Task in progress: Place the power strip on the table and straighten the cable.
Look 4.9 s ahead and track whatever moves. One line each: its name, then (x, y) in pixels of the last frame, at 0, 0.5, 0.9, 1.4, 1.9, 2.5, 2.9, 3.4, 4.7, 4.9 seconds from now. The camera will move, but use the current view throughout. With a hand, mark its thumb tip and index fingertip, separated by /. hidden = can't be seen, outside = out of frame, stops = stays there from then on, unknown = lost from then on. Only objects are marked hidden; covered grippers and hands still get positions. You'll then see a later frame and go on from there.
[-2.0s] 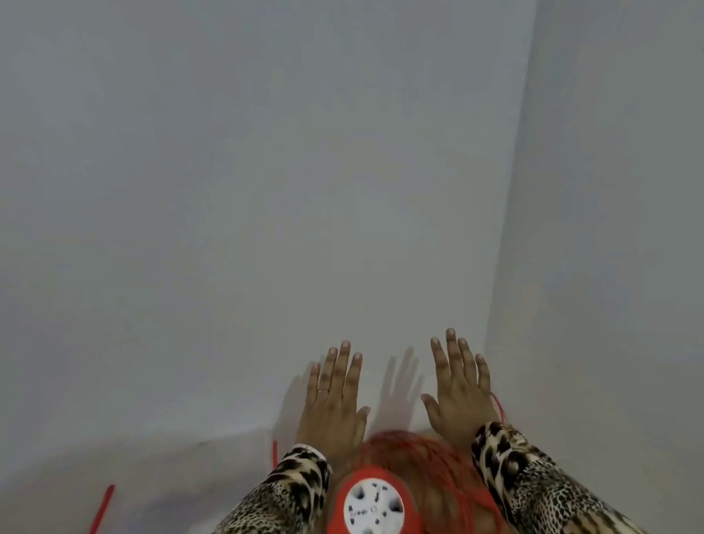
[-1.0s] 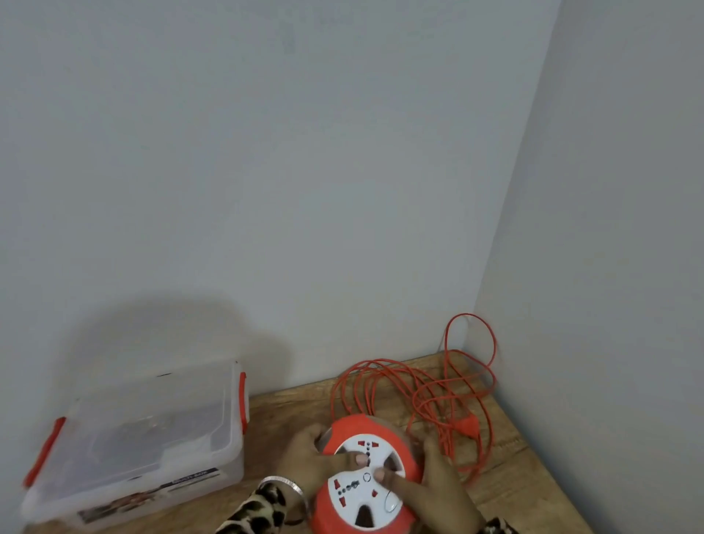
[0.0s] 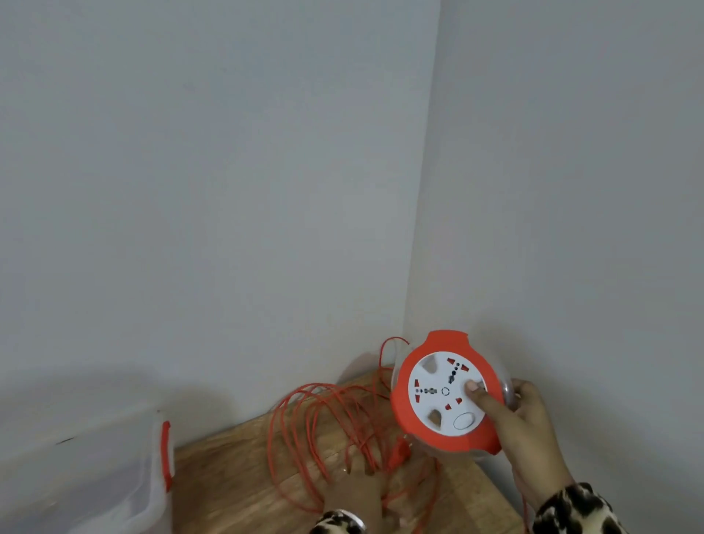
round orange and white power strip reel: (447, 392) (347, 483) (252, 531) (264, 503) (363, 478) (379, 506) outside outside outside outside
long orange cable with plug: (347, 443) outside outside outside outside outside outside outside outside outside
left hand: (395, 507)/(387, 452) outside outside outside outside outside outside outside outside outside
right hand: (470, 388)/(489, 382) (367, 443)/(382, 426) (289, 464)/(303, 448) (300, 442)/(311, 433) (388, 440)/(387, 428) (397, 470)/(397, 449) (361, 517)/(354, 496) outside (303, 520)/(290, 501) (305, 525)/(293, 503)

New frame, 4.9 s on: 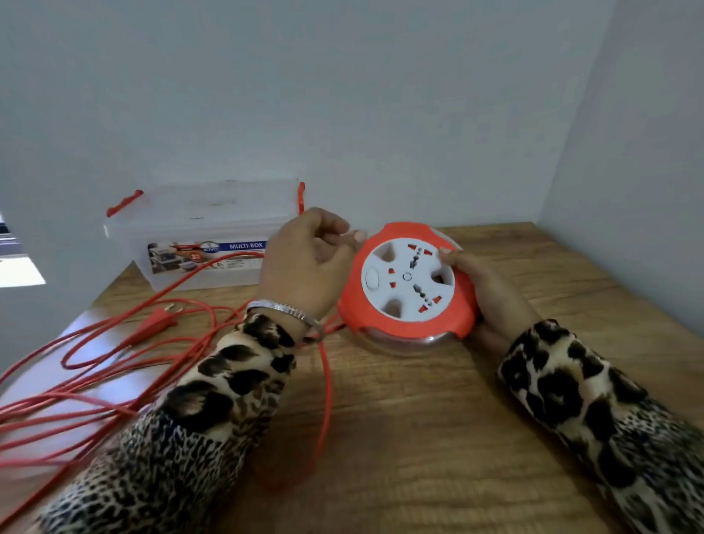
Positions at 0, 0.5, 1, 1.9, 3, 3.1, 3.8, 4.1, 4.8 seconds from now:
round orange and white power strip reel: (407, 283) (424, 254) (408, 260) (416, 259) (432, 275) (427, 278) (401, 276) (416, 281) (409, 282)
left hand: (367, 234)/(356, 246) (409, 285)/(381, 268) (379, 283)/(357, 247) (404, 301)/(374, 269) (403, 308)/(379, 268) (407, 313)/(378, 273) (383, 291)/(366, 263) (391, 294)/(371, 252) (389, 304)/(367, 251)
right hand: (438, 256)/(421, 254) (462, 260)/(442, 248) (424, 288)/(412, 234) (419, 271)/(396, 277) (410, 286)/(437, 230) (412, 275)/(444, 234) (425, 293)/(428, 286) (442, 308)/(397, 292) (407, 305)/(405, 251)

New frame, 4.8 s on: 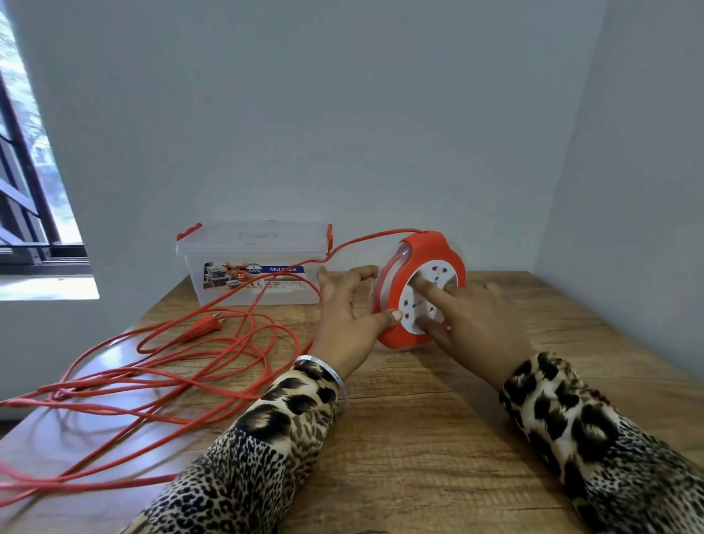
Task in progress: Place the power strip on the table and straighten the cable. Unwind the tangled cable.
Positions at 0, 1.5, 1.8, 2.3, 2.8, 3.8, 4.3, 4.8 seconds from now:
round orange and white power strip reel: (420, 291) (419, 296) (422, 292) (436, 288) (471, 309) (486, 334) stops
long orange cable with plug: (181, 372) (181, 372) (181, 372) (181, 372) (233, 358) (275, 371) (252, 369) (234, 370)
left hand: (403, 312)/(388, 267) (392, 301)/(388, 268) (398, 302)/(386, 266) (420, 313)/(400, 275) (387, 299)/(376, 285) (308, 290)/(314, 329) (333, 338)/(322, 304) (259, 319)/(269, 321)
right hand: (418, 316)/(417, 272) (440, 339)/(404, 318) (433, 323)/(407, 300) (418, 303)/(442, 270) (460, 303)/(474, 275) (374, 306)/(368, 303) (338, 304)/(331, 310) (435, 225)/(438, 239)

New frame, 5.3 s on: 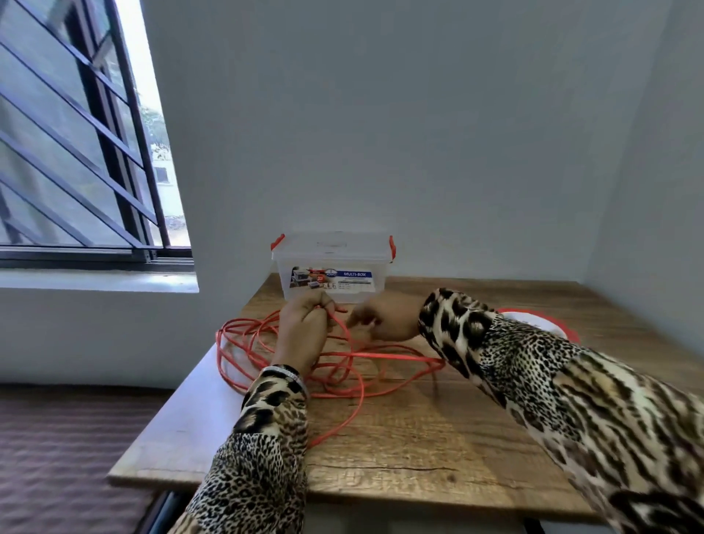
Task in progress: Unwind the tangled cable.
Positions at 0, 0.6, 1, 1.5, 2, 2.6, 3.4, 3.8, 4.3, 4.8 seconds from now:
long orange cable with plug: (319, 361) (308, 358) (304, 343) (365, 327) (391, 340) (344, 344) (328, 343) (334, 349) (359, 360) (322, 364)
left hand: (321, 319)/(334, 317) (326, 303)/(317, 319) (332, 339)/(329, 317) (378, 224)/(364, 215) (443, 296)/(433, 306) (401, 240)/(395, 250) (337, 287)/(345, 288) (333, 178)/(332, 180) (355, 328)/(358, 331) (300, 177)/(315, 181)
right hand: (369, 332)/(349, 328) (371, 299)/(370, 296) (405, 126)/(394, 121) (452, 108)/(441, 94) (497, 100)/(480, 91) (457, 200)/(447, 187) (456, 139)/(453, 142) (335, 274)/(336, 287) (398, 168)/(387, 180) (324, 293)/(314, 281)

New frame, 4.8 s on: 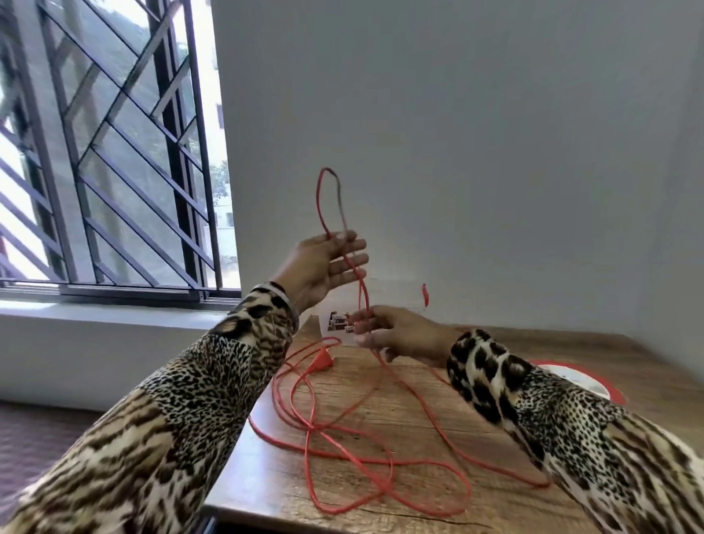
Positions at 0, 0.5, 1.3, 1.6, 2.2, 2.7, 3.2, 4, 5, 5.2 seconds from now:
long orange cable with plug: (357, 407) (351, 398) (326, 400) (347, 362) (380, 339) (392, 350) (403, 333) (391, 336) (431, 303) (422, 305)
left hand: (343, 237)/(356, 240) (331, 375)/(326, 375) (325, 269)/(327, 258) (322, 330)/(308, 317) (377, 315)/(369, 314) (370, 249)/(373, 250) (405, 290)/(401, 315) (362, 257)/(371, 251) (359, 353)/(349, 354) (349, 258)/(350, 263)
right hand: (361, 339)/(352, 328) (415, 226)/(411, 230) (361, 262)/(352, 267) (395, 206)/(383, 212) (447, 174)/(437, 173) (384, 287)/(389, 282) (437, 202)/(426, 211) (377, 295)/(387, 304) (484, 178)/(482, 186) (475, 194)/(477, 204)

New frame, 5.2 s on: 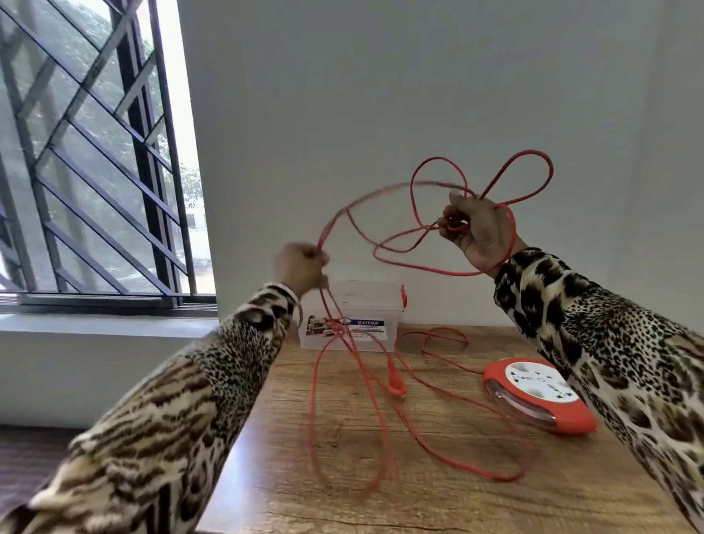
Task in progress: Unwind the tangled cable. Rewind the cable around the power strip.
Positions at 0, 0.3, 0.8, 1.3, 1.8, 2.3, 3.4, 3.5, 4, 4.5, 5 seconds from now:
round orange and white power strip reel: (538, 392) (538, 392) (538, 392) (538, 392) (547, 382) (491, 345) (481, 346) (480, 345) (486, 344) (496, 343) (487, 343)
long orange cable with plug: (396, 308) (377, 312) (352, 377) (358, 396) (362, 377) stops
left hand: (325, 260)/(326, 266) (310, 264)/(316, 266) (273, 313)/(270, 314) (453, 337)/(454, 339) (511, 390)/(507, 387) (450, 357)/(443, 336) (462, 358)/(448, 328) (457, 356)/(444, 329) (459, 355)/(449, 319) (465, 358)/(450, 321) (457, 359)/(440, 325)
right hand: (449, 194)/(451, 205) (404, 251)/(410, 248) (394, 365)/(354, 355) (468, 343)/(459, 332) (533, 356)/(545, 363) (490, 366)/(480, 335) (485, 352)/(472, 355) (484, 353)/(475, 359) (499, 382)/(465, 354) (477, 349)/(501, 322) (493, 357)/(492, 358)

